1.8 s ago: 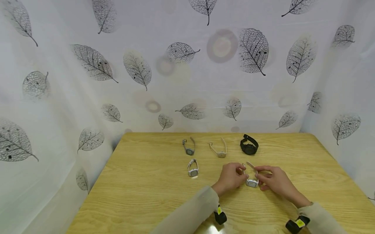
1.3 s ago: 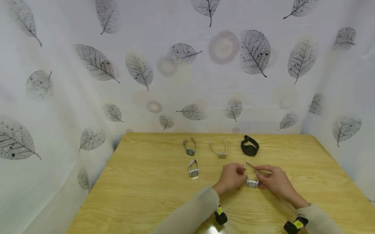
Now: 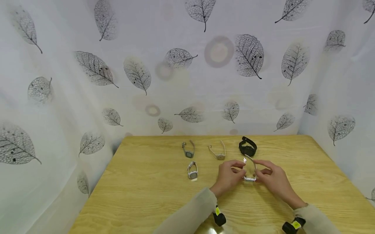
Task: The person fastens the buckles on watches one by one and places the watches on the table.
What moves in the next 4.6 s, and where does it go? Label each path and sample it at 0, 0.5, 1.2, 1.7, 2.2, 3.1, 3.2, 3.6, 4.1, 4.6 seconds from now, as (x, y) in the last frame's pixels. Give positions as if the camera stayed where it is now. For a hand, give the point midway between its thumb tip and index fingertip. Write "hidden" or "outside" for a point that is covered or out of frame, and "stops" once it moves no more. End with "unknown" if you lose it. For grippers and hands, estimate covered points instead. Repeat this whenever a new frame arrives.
white digital watch: (250, 174) (247, 174) (246, 178) (245, 178) (246, 179) (243, 178) (243, 178) stops
left hand: (246, 169) (244, 169) (240, 166) (239, 164) (240, 164) (240, 167) stops
right hand: (254, 166) (252, 165) (252, 165) (253, 165) (253, 168) (248, 169) (247, 169) (245, 170) stops

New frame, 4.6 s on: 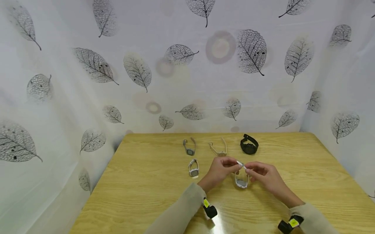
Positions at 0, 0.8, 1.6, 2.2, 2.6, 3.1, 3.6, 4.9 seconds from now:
white digital watch: (241, 177) (241, 176) (240, 176) (239, 176) (240, 176) (236, 172) stops
right hand: (245, 169) (244, 170) (242, 172) (243, 173) (243, 173) (247, 164) (239, 156) (243, 157)

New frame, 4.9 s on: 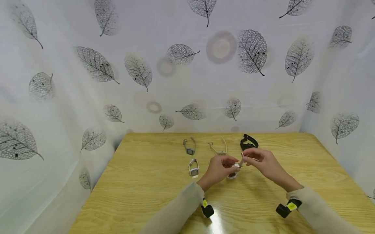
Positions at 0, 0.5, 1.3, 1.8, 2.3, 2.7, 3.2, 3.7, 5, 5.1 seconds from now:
left hand: (239, 166) (240, 166) (240, 167) (240, 167) (236, 161) stops
right hand: (243, 157) (244, 157) (243, 158) (242, 159) (241, 158) (240, 162) (239, 165) (240, 162) (236, 163) (236, 164)

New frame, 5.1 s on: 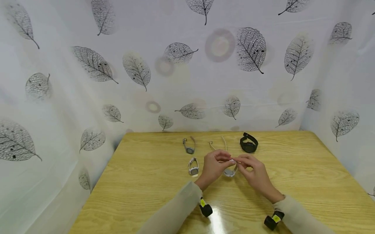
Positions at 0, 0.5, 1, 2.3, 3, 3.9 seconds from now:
white digital watch: (230, 169) (230, 169) (232, 169) (231, 164) (233, 165) (238, 168)
left hand: (233, 160) (232, 159) (233, 159) (230, 156) (231, 165) (237, 167)
right hand: (236, 163) (236, 162) (236, 161) (236, 165) (237, 165) (242, 166)

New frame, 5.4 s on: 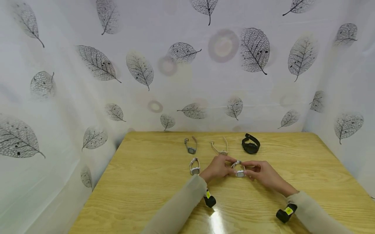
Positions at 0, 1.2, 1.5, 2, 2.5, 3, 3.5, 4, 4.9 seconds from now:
left hand: (237, 168) (238, 166) (239, 157) (244, 144) (244, 139) (246, 136) (246, 139) (247, 141) (249, 138)
right hand: (243, 168) (243, 166) (248, 161) (256, 148) (259, 141) (259, 139) (258, 140) (257, 143) (260, 138)

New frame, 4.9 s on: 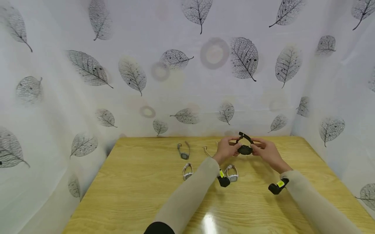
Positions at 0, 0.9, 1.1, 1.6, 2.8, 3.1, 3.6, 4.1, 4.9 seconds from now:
black digital watch: (245, 146) (246, 147) (246, 148) (246, 154) (244, 162) stops
left hand: (241, 142) (239, 143) (239, 145) (239, 150) (238, 151) (237, 150) (238, 152) stops
right hand: (251, 142) (252, 144) (253, 143) (253, 143) (250, 150) (249, 154) (247, 156) stops

